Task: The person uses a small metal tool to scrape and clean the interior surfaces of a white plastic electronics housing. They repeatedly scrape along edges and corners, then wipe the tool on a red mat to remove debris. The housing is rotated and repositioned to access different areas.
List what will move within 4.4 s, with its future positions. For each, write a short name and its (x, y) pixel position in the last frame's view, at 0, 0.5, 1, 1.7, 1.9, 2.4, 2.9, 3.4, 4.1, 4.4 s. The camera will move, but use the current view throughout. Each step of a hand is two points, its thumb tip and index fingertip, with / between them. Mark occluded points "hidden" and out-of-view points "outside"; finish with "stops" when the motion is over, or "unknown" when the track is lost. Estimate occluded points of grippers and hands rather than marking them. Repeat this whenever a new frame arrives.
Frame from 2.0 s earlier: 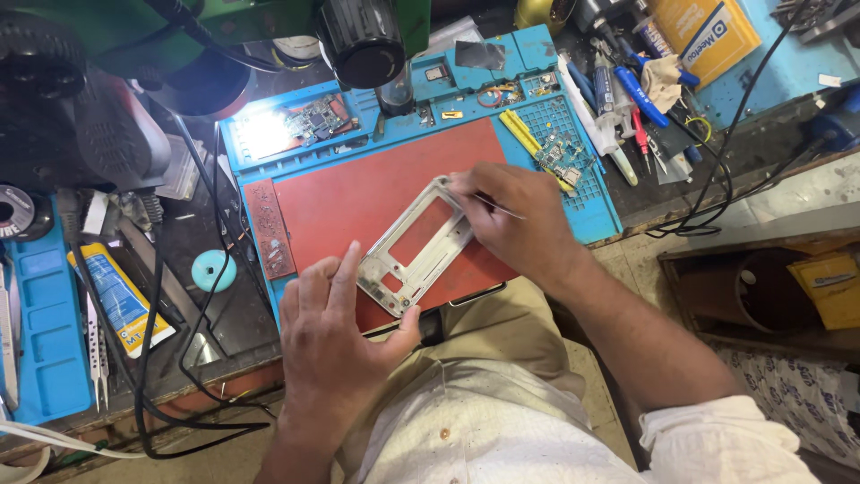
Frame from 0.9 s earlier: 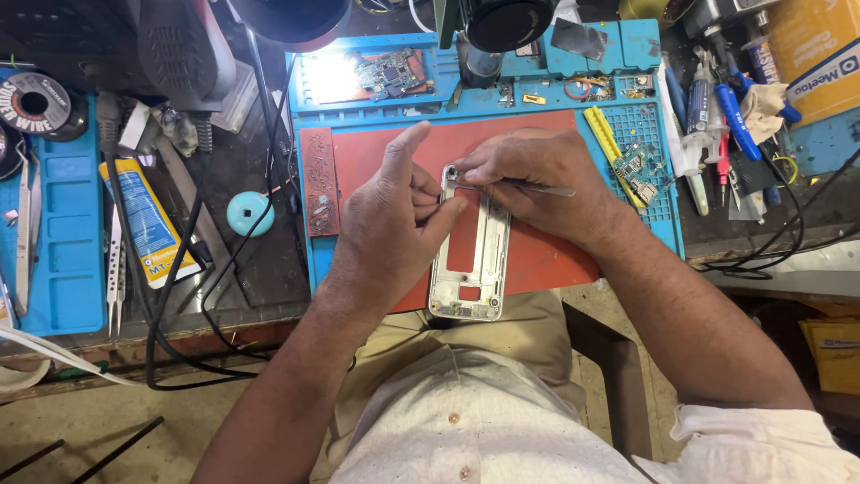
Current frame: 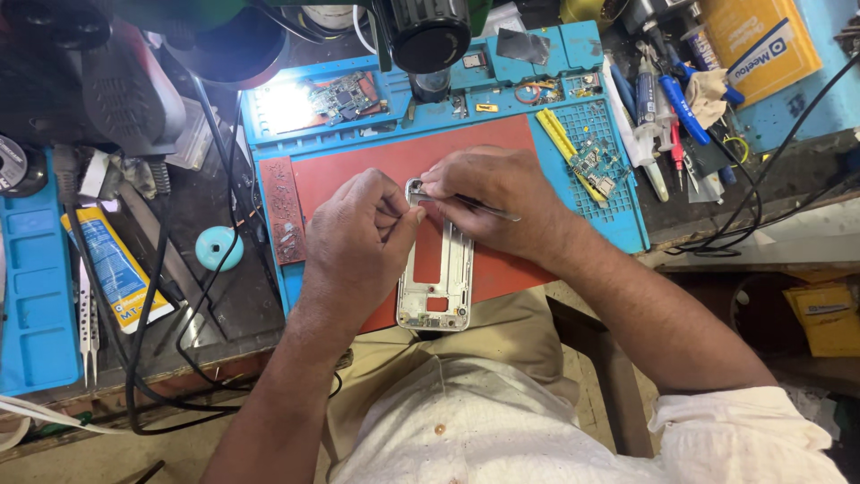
white phone housing frame: (438, 257) (438, 254) (486, 234) (481, 228) (484, 226) (489, 227) (453, 238) stops
thin metal scraping tool: (470, 203) (528, 207) (479, 197) (526, 204) (563, 214) (617, 226) (544, 195) (599, 230) (555, 294) (554, 295)
left hand: (422, 213)/(398, 209) (421, 211)/(401, 193) (449, 271)/(427, 225) (444, 261)/(423, 244) (444, 263)/(422, 245) (445, 268)/(421, 250) (419, 306)/(400, 286) (428, 307)/(367, 213) (473, 311)/(467, 282) (462, 308)/(466, 295)
right hand: (428, 208)/(439, 188) (485, 199)/(487, 191) (446, 206)/(442, 190) (481, 200)/(491, 192) (512, 201)/(523, 198) (564, 206)/(573, 205) (501, 189)/(506, 181) (567, 226)/(556, 215) (521, 306)/(513, 286) (525, 308)/(512, 291)

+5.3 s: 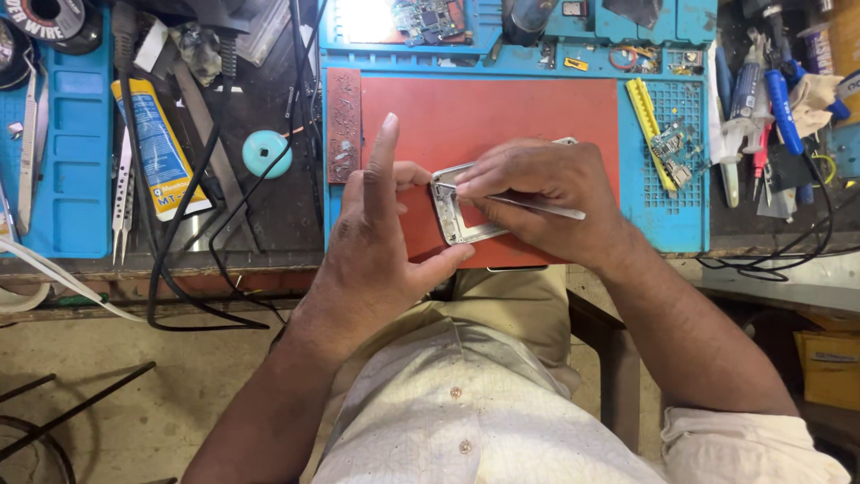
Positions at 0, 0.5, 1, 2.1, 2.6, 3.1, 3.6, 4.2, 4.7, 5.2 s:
thin metal scraping tool: (516, 200) (515, 195) (508, 192) (528, 216) (632, 179) (639, 179) (616, 192) (595, 164) (539, 182) (513, 191)
right hand: (474, 206)/(467, 188) (483, 204)/(465, 188) (482, 214)/(458, 189) (498, 213)/(482, 187) (584, 167)/(591, 156) (588, 158)/(604, 148) (579, 164)/(585, 154) (551, 168)/(552, 158) (496, 174)/(494, 170) (478, 194)/(467, 184)

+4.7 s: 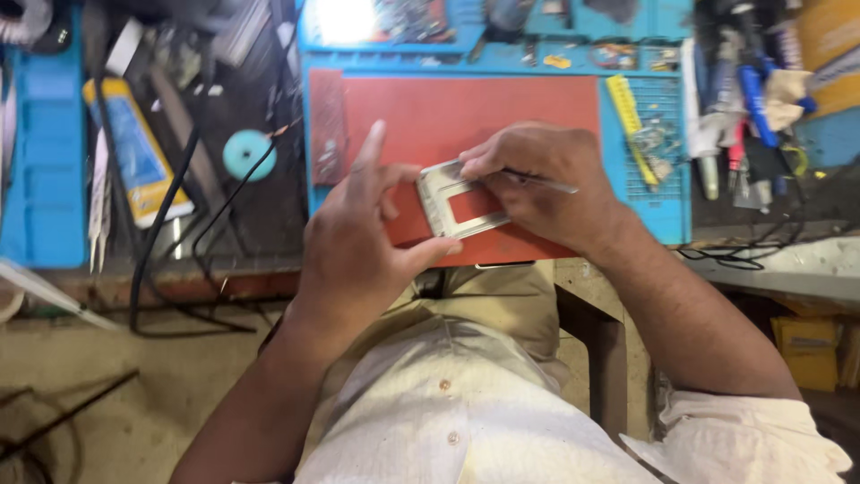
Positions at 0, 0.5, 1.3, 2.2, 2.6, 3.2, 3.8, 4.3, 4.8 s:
white phone housing frame: (481, 191) (472, 197) (474, 194) (485, 193) (499, 189) (496, 191) (499, 190) stops
thin metal scraping tool: (524, 179) (498, 188) (503, 183) (527, 179) (606, 170) (606, 221) (636, 261) (511, 189) (490, 196)
left hand: (455, 252)/(375, 125) (464, 247)/(379, 117) (462, 247)/(379, 114) (451, 244)/(388, 120) (449, 244)/(398, 122) (451, 244)/(408, 121) (454, 241)/(392, 115) (452, 245)/(381, 112) (442, 246)/(382, 112)
right hand: (481, 172)/(480, 167) (464, 192)/(453, 182) (459, 195)/(455, 189) (497, 182)/(491, 168) (560, 156)/(568, 150) (577, 181)/(587, 179) (580, 206)/(600, 206) (467, 188)/(466, 171) (450, 189)/(449, 174)

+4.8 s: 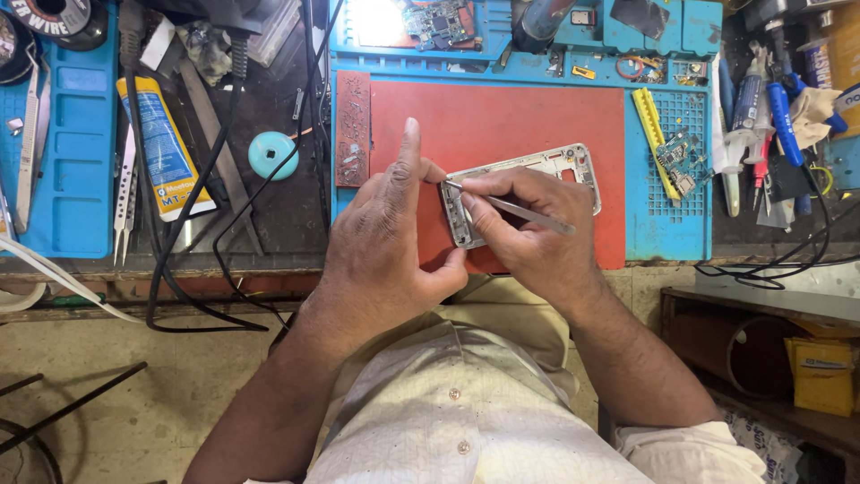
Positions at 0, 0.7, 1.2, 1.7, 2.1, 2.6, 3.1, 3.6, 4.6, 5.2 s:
thin metal scraping tool: (509, 206) (521, 206) (531, 250) (520, 247) (511, 226) (510, 227) (559, 219) (664, 195) (618, 257) (625, 177)
left hand: (459, 253)/(407, 118) (461, 254)/(411, 123) (458, 255)/(408, 128) (452, 256)/(410, 126) (442, 252)/(450, 175) (446, 233)/(447, 177) (443, 233)/(446, 179) (444, 232)/(447, 178) (477, 261)/(459, 159) (479, 262)/(460, 159)
right hand: (470, 197)/(469, 182) (472, 198)/(469, 194) (486, 247)/(482, 242) (482, 254)/(476, 250) (469, 244)/(467, 237) (469, 248)/(478, 248) (517, 245)/(520, 242) (605, 220)/(613, 217) (594, 224)/(602, 223) (589, 162)/(598, 159)

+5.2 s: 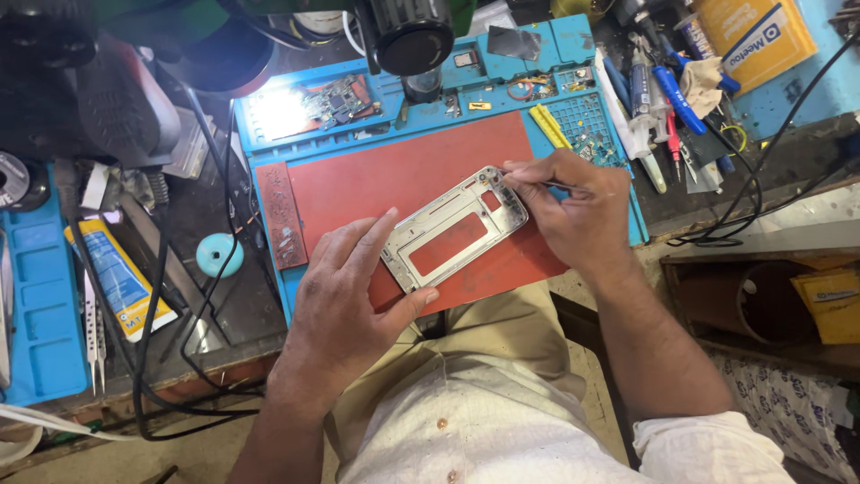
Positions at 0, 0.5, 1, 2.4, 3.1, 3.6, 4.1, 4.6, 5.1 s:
thin metal scraping tool: (546, 184) (472, 234) (454, 234) (472, 270) (428, 233) (441, 238) (534, 193) (547, 190) (558, 218)
left hand: (433, 297)/(389, 210) (433, 295)/(344, 183) (435, 296)/(344, 182) (421, 290)/(342, 183) (422, 299)/(340, 190) (422, 297)/(349, 188) (423, 297)/(388, 220) stops
right hand: (510, 178)/(517, 174) (428, 249)/(428, 242) (411, 254)/(414, 243) (430, 287)/(428, 280) (391, 237)/(387, 232) (410, 242)/(406, 225) (492, 186)/(497, 176) (506, 177)/(513, 171) (518, 197)/(527, 194)

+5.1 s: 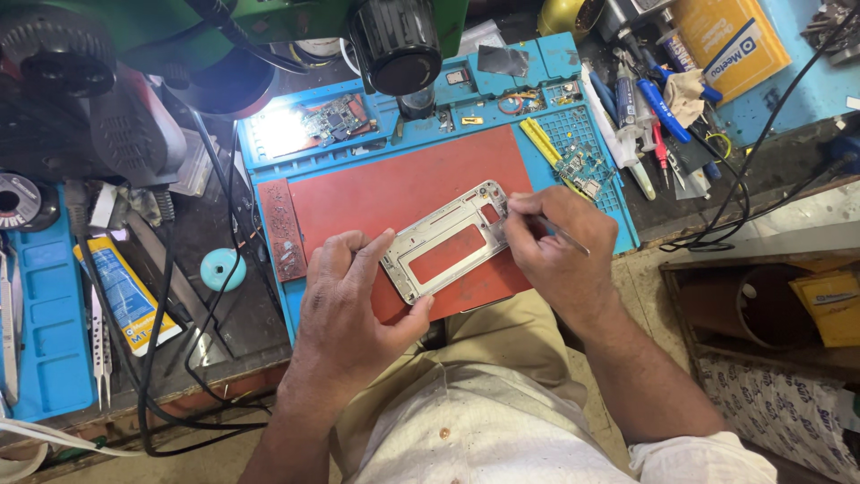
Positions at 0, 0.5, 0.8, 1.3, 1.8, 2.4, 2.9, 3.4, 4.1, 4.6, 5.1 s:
thin metal scraping tool: (551, 227) (486, 252) (465, 245) (449, 253) (440, 261) (441, 260) (467, 290) (466, 249) (436, 224) (420, 247) (456, 248)
left hand: (425, 303)/(387, 232) (427, 308)/(337, 200) (429, 305)/(333, 200) (423, 307)/(336, 200) (414, 306)/(337, 200) (411, 307)/(336, 200) (417, 307)/(337, 202) (420, 304)/(338, 202) (419, 306)/(338, 203) (414, 306)/(338, 207) (418, 305)/(356, 229)
right hand: (511, 207)/(520, 204) (444, 258)/(440, 245) (423, 256)/(419, 240) (422, 260)/(404, 243) (413, 261)/(397, 246) (408, 262)/(393, 252) (433, 297)/(422, 284) (428, 275)/(434, 269) (404, 237)/(411, 232) (392, 259)/(395, 251) (421, 261)/(421, 245)

